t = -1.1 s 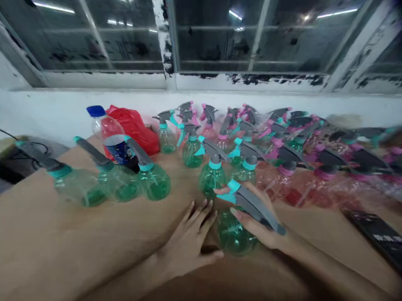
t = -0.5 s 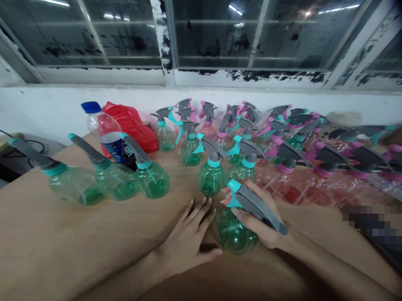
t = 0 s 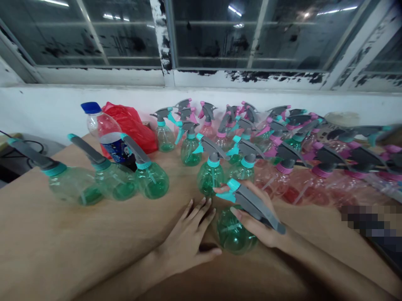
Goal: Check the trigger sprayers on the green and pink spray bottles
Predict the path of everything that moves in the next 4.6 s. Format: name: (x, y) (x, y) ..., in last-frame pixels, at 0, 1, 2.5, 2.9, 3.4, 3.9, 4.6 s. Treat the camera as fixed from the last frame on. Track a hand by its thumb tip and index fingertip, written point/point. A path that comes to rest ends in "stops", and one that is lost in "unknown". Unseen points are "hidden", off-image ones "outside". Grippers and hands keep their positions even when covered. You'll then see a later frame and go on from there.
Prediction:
green spray bottle with grey and teal trigger: (239, 224) (239, 225) (239, 224) (238, 224) (239, 223) (239, 225) (203, 229)
right hand: (235, 212)/(224, 195) (237, 212)/(231, 208) (236, 213)/(228, 207) (234, 211)/(219, 192) (234, 211)/(220, 193) (235, 212)/(222, 202) (187, 211)/(186, 205)

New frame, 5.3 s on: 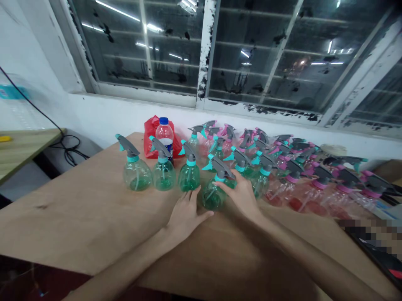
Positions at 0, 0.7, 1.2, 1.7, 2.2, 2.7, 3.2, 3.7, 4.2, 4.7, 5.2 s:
green spray bottle with grey and teal trigger: (215, 192) (211, 180) stops
green spray bottle with grey and teal trigger: (239, 173) (239, 173) (239, 173) (239, 173) (234, 178) (249, 201) (281, 234) (288, 227) (271, 208) stops
left hand: (212, 210)/(202, 188) (198, 216)/(199, 205) (199, 219)/(200, 205) (215, 215)/(217, 205) (222, 216)/(223, 207) (247, 214)/(234, 191) (283, 257)/(267, 218) (257, 254)/(249, 212) (246, 242)/(242, 208) stops
right hand: (216, 181)/(222, 174) (212, 169)/(218, 161) (222, 174)/(227, 164) (247, 174)/(248, 171) (236, 175)/(241, 170) (252, 200)/(258, 193) (282, 224)/(276, 200) (279, 210)/(270, 196) (266, 197)/(259, 191) (266, 195)/(256, 181) (264, 196)/(256, 182)

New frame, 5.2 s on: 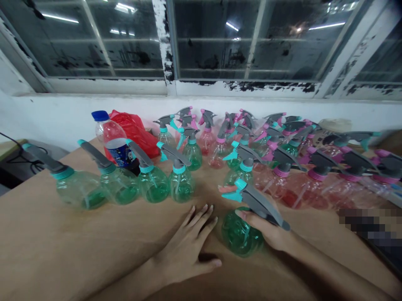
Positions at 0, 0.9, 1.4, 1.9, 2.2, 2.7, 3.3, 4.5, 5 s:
right hand: (238, 211)/(225, 193) (239, 210)/(228, 186) (238, 211)/(224, 194) (238, 210)/(229, 202) (238, 209)/(227, 189) (240, 210)/(227, 195) (241, 208)/(230, 202) (239, 212)/(228, 194) (239, 209)/(228, 195)

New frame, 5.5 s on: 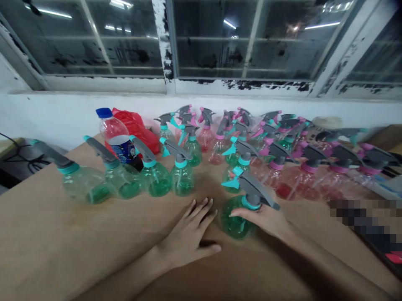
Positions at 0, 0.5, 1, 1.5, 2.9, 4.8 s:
green spray bottle with grey and teal trigger: (241, 214) (238, 212) (214, 184) (210, 178) stops
green spray bottle with grey and teal trigger: (237, 173) (237, 173) (237, 173) (237, 173) (255, 230) (252, 221)
left hand: (221, 250)/(219, 211) (220, 244)/(212, 214) (196, 252)/(195, 223) (196, 253)/(195, 223) (260, 255)/(243, 207) (225, 252)/(224, 217)
right hand: (230, 210)/(234, 187) (243, 219)/(251, 198) (213, 184)/(221, 171) (214, 177)/(221, 163) (255, 236)/(270, 214) (248, 198)/(238, 183)

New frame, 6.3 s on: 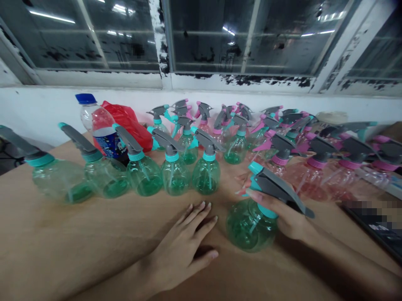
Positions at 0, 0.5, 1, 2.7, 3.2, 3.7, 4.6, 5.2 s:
right hand: (251, 192)/(245, 194) (246, 194)/(244, 202) (247, 194)/(235, 185) (251, 196)/(244, 201) (247, 198)/(239, 197) (247, 196)/(240, 195) (248, 199)/(240, 185) (247, 198)/(236, 183)

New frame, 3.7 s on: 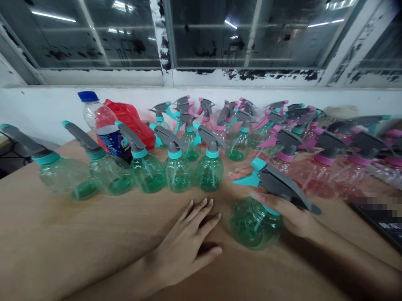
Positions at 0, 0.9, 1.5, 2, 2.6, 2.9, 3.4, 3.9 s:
green spray bottle with grey and teal trigger: (256, 220) (257, 220) (258, 220) (258, 220) (260, 223) (256, 216) (245, 176) (243, 168)
right hand: (251, 193)/(244, 192) (252, 196)/(244, 182) (252, 194)/(240, 180) (250, 194)/(241, 183) (247, 210)/(247, 194) (261, 224)/(266, 198) (241, 175)/(253, 164) (261, 169)/(264, 161)

